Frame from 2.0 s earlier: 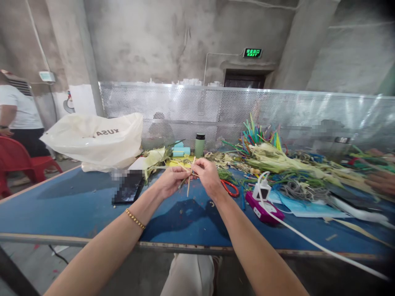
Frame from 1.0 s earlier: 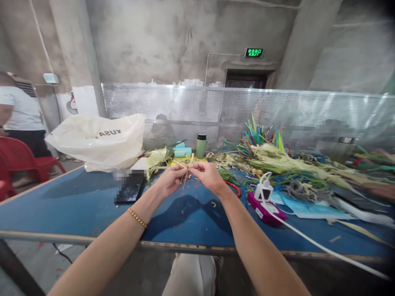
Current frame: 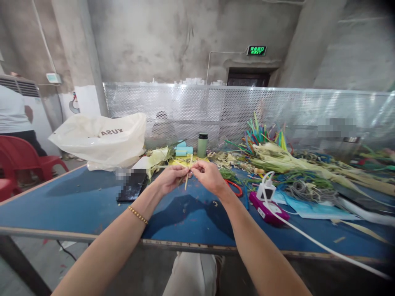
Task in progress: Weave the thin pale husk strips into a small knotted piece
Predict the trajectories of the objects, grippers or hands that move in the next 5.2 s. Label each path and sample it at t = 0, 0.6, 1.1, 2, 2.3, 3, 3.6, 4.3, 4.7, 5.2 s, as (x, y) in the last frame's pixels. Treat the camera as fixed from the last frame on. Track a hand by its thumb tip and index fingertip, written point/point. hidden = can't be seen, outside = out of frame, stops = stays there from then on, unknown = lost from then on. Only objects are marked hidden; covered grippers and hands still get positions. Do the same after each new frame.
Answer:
left hand: (191, 172)/(189, 172) (197, 181)/(197, 184) (197, 179)/(195, 182) (186, 172)/(188, 177) (185, 171)/(189, 177) (187, 169)/(188, 173) (189, 167)/(189, 171) (193, 169)/(192, 171) stops

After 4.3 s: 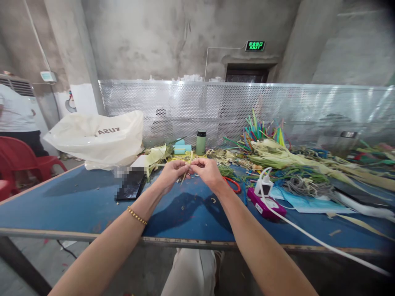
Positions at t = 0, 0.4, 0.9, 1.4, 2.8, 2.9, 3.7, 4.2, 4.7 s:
left hand: (192, 167)/(190, 169) (191, 167)/(189, 167) (193, 168)/(190, 168) (192, 167)/(189, 168) (185, 164)/(182, 163) (185, 164)/(182, 164) (188, 163)/(187, 165) (191, 166)/(190, 167) (193, 168)/(192, 169)
right hand: (191, 167)/(190, 167) (190, 165)/(191, 168) (191, 167)/(191, 170) (191, 166)/(191, 170) (183, 168)/(184, 171) (184, 168)/(184, 171) (189, 162)/(189, 163) (194, 160)/(195, 161) (195, 162)/(197, 163)

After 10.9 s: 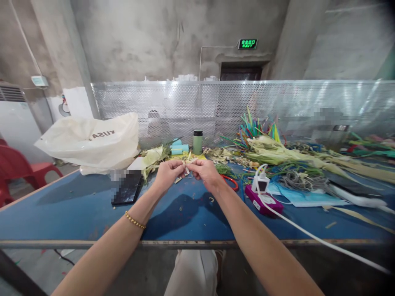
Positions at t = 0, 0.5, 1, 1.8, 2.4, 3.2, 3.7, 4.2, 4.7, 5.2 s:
left hand: (186, 167)/(187, 172) (187, 166)/(186, 168) (183, 163)/(182, 164) (179, 162)/(179, 164) (179, 163)/(178, 163) (180, 165)/(181, 164) (182, 165)/(183, 164) (179, 162)/(180, 162) (181, 163)/(183, 162) (182, 163)/(183, 163)
right hand: (186, 164)/(191, 169) (186, 164)/(190, 168) (186, 166)/(186, 169) (189, 162)/(188, 164) (186, 163)/(185, 161) (189, 163)/(187, 162) (188, 161)/(190, 160) (188, 162)/(188, 161) stops

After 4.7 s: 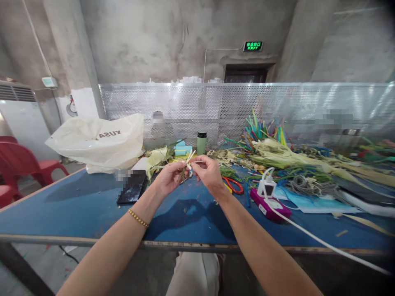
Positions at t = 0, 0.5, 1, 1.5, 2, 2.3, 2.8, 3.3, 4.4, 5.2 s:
left hand: (186, 164)/(188, 164) (187, 165)/(188, 165) (186, 165)/(187, 165) (190, 168)/(189, 169) stops
right hand: (192, 164)/(191, 163) (189, 164)/(190, 164) (190, 164)/(190, 167) (191, 163)/(191, 165) (192, 162)/(192, 164) (192, 163)/(192, 164) (191, 163)/(191, 165) (195, 157)/(196, 160) (191, 165)/(195, 169) (189, 166)/(193, 171)

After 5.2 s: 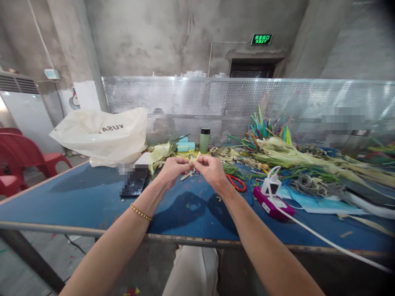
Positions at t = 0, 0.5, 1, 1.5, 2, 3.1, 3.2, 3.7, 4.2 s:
left hand: (195, 167)/(193, 168) (191, 166)/(191, 166) (192, 168)/(191, 168) (192, 175)/(190, 176) (192, 173)/(188, 175) (194, 172)/(191, 175) (194, 172)/(191, 175) (193, 169)/(190, 170) (192, 166)/(189, 168)
right hand: (193, 162)/(197, 167) (195, 160)/(197, 162) (193, 160)/(191, 162) (192, 172)/(193, 174) (189, 172)/(192, 174) (195, 171)/(198, 175) (196, 170)/(198, 174) (194, 169)/(193, 170) (192, 165)/(193, 167)

